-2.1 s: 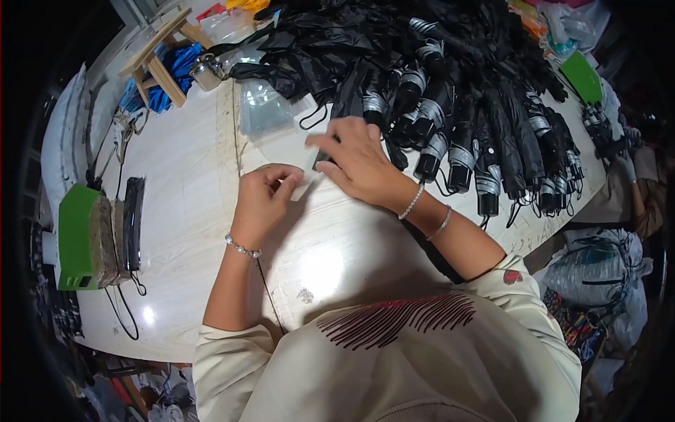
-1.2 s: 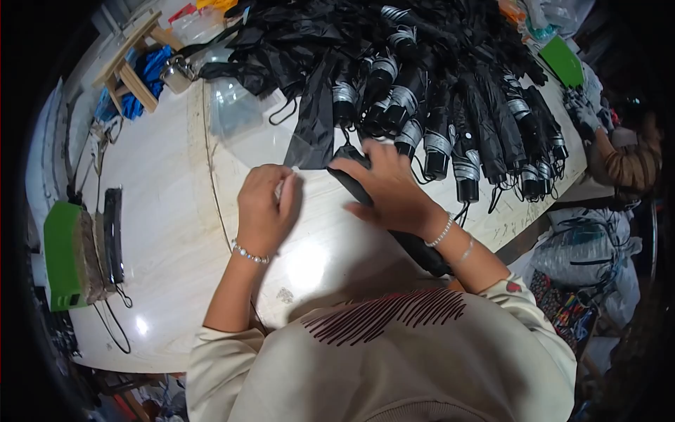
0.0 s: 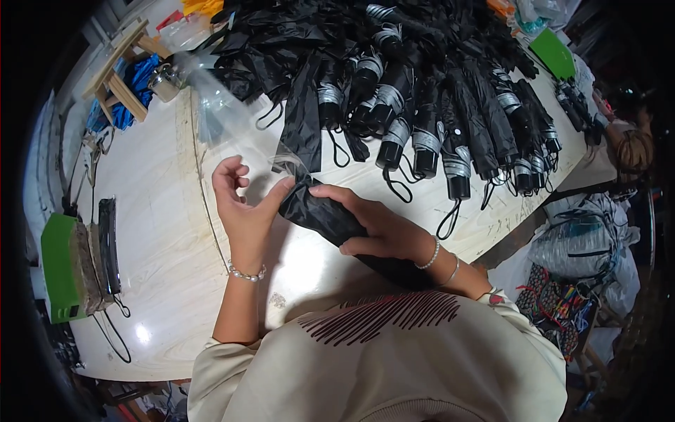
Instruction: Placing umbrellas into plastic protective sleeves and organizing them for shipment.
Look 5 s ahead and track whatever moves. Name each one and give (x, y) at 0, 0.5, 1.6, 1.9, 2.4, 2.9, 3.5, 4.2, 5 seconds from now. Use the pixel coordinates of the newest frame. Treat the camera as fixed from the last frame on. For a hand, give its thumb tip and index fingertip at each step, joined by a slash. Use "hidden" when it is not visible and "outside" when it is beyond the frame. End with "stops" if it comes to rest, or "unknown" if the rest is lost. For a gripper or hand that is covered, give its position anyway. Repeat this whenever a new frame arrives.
folded black umbrella in fabric cover: (353, 230) (342, 218) (303, 173) (293, 164) (315, 234) (394, 218) (405, 237) stops
clear plastic sleeve: (241, 118) (242, 112) (245, 138) (252, 122) (279, 213) (212, 225) (220, 252) (240, 180) (262, 165)
left hand: (271, 180)/(248, 155) (292, 202)/(290, 157) (295, 174)/(273, 101) (289, 161)/(276, 120) (321, 204)/(328, 199) (285, 261)/(280, 260) (265, 264)/(241, 241) (218, 187)/(214, 199) (270, 204)/(270, 193)
right hand: (350, 254)/(319, 191) (346, 251)/(330, 164) (298, 220)/(317, 137) (300, 216)/(315, 149) (353, 225)/(334, 197) (374, 189)/(363, 137) (336, 202)/(310, 181) (261, 202)/(257, 203) (292, 159)/(285, 150)

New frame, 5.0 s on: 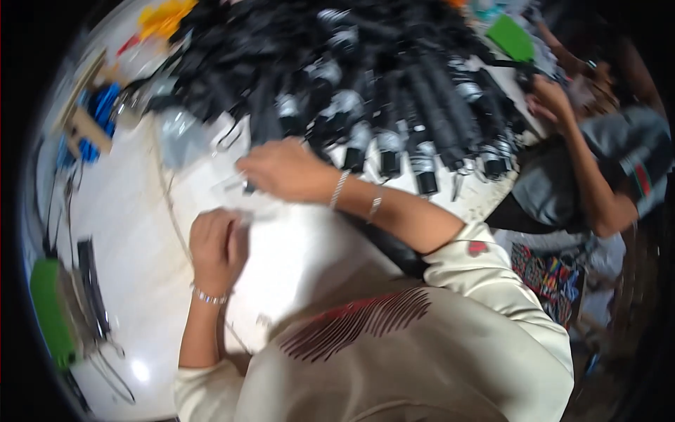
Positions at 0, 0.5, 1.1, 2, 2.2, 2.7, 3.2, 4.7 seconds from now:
folded black umbrella in fabric cover: (380, 237) (380, 237) (380, 237) (370, 212) (414, 170) (353, 235) (318, 259) (294, 247)
clear plastic sleeve: (227, 190) (229, 199) (217, 190) (229, 182) (226, 184) (225, 185) (229, 187) (203, 173)
left hand: (240, 227)/(238, 216) (259, 239)/(254, 234) (241, 230)/(238, 225) (267, 228)/(267, 223) (266, 227)/(265, 222) (265, 227)/(265, 224) (257, 231)/(256, 231) (246, 213)/(232, 197)
right hand: (255, 179)/(247, 171) (269, 227)/(279, 229) (275, 218)/(281, 221) (371, 225)/(355, 159) (402, 193)/(429, 107) (357, 246)/(361, 182) (328, 267)/(326, 222) (332, 287)/(300, 230)

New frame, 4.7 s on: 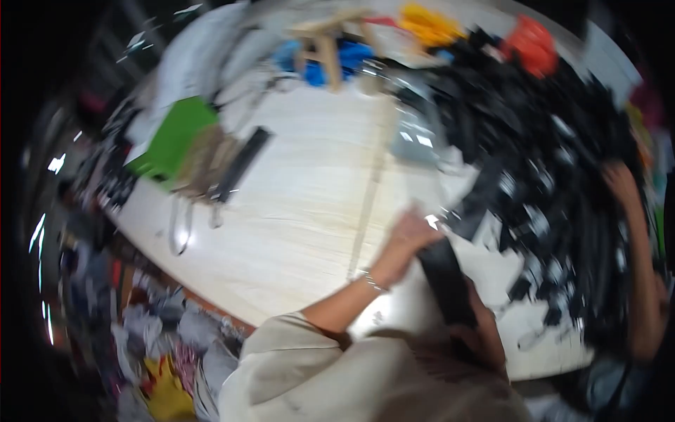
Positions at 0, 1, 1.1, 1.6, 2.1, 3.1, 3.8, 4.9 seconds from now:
folded black umbrella in fabric cover: (449, 285) (450, 275) (449, 274) (450, 287) (458, 281) (430, 198) (439, 199) (441, 193)
clear plastic sleeve: (424, 179) (404, 192) (425, 191) (387, 191) (403, 201) (434, 187) (436, 192) (441, 185)
left hand: (435, 234)/(428, 213) (438, 247)/(440, 208) (437, 246)/(443, 209) (425, 232)/(442, 219) (428, 225)/(453, 223) (479, 259)/(490, 224) (440, 188)/(441, 183) (459, 197)/(456, 186)
right hand: (450, 332)/(461, 277) (450, 319)/(478, 252) (453, 321)/(476, 251) (447, 327)/(473, 258) (457, 329)/(467, 268) (456, 294)/(496, 231) (466, 263)/(492, 216) (471, 247)/(464, 206)

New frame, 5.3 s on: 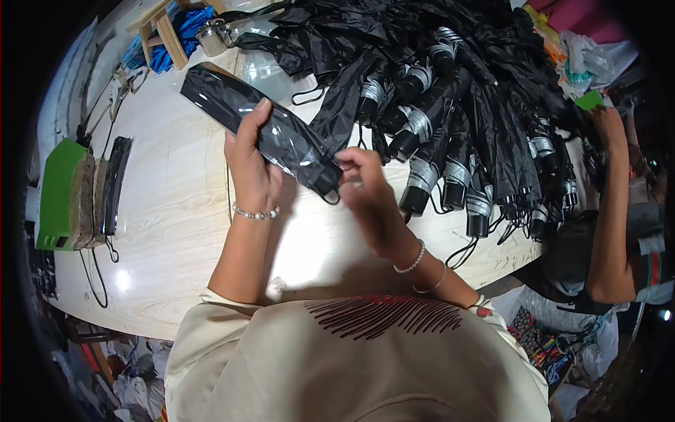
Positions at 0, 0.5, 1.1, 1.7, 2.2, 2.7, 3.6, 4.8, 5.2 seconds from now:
folded black umbrella in fabric cover: (262, 129) (268, 131) (178, 116) (130, 173) (126, 176) (146, 182) (279, 218) (293, 235) (313, 224)
clear plastic sleeve: (255, 124) (260, 127) (178, 111) (130, 168) (126, 171) (147, 177) (286, 215) (296, 242) (314, 232)
left hand: (265, 111)/(275, 107) (276, 122)/(281, 118) (198, 136)/(157, 113) (130, 211)/(124, 209) (110, 214)/(114, 209) (127, 185)/(130, 176) (231, 207)/(236, 198) (305, 232)/(299, 204) (343, 242)/(321, 196)
right hand: (341, 190)/(335, 153) (362, 176)/(358, 142) (332, 215)/(324, 208) (342, 215)/(330, 208) (331, 216)/(320, 209) (324, 214)/(316, 214) (353, 217)/(308, 172) (310, 224)/(295, 196) (338, 200)/(340, 189)

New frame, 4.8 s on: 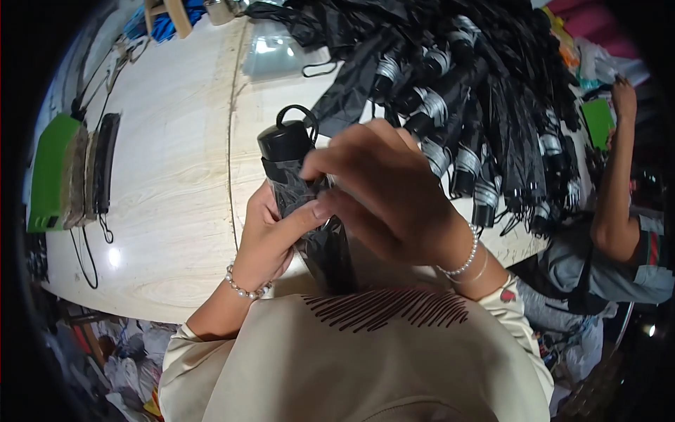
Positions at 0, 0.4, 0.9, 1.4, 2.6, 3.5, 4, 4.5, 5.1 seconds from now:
folded black umbrella in fabric cover: (311, 211) (332, 201) (327, 201) (328, 198) (320, 200) (321, 198) (331, 208) (328, 211) (316, 213)
clear plastic sleeve: (314, 219) (333, 209) (328, 210) (330, 207) (321, 211) (320, 207) (329, 218) (326, 220) (314, 222)
left hand: (323, 209)/(317, 178) (363, 221)/(341, 171) (358, 225)/(332, 169) (348, 211)/(334, 156) (316, 203)/(328, 157) (343, 207)/(337, 152) (333, 176)/(320, 124) (304, 160)/(301, 151) (305, 183)/(309, 152)
right hand: (334, 200)/(320, 169) (363, 177)/(365, 166) (338, 175)/(354, 171) (345, 168)/(358, 158) (362, 187)/(360, 159) (365, 185)/(366, 160) (357, 159)/(330, 130) (357, 154)/(329, 134) (342, 160)/(315, 131)

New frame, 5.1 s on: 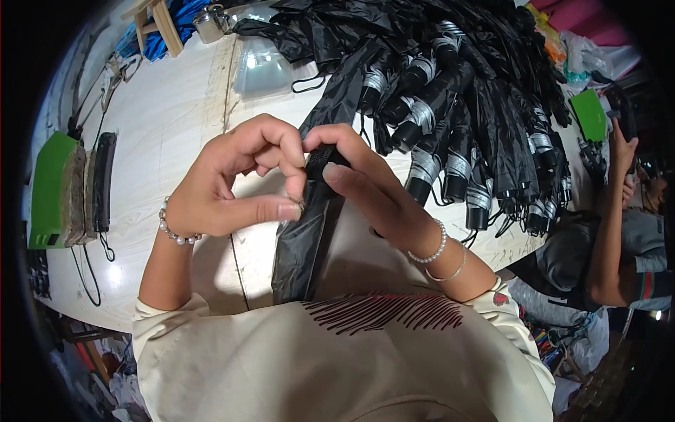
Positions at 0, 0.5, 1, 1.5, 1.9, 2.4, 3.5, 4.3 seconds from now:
folded black umbrella in fabric cover: (308, 227) (317, 222) (318, 207) (318, 211) (332, 217) (316, 204) (329, 215) (218, 189)
clear plastic sleeve: (306, 235) (313, 231) (317, 215) (316, 220) (329, 226) (314, 214) (325, 223) (215, 197)
left hand: (295, 199)/(296, 169) (290, 237)/(316, 207) (332, 232)/(323, 203) (318, 226)/(321, 211) (304, 216)/(328, 210) (320, 226)/(315, 192) (336, 235)/(329, 201) (241, 223)/(236, 183)
right hand: (329, 174)/(302, 147) (358, 176)/(337, 139) (351, 177)/(345, 151) (401, 115)/(398, 103) (380, 140)/(378, 125) (349, 181)/(349, 173) (378, 194)/(370, 183) (379, 151)/(382, 156)

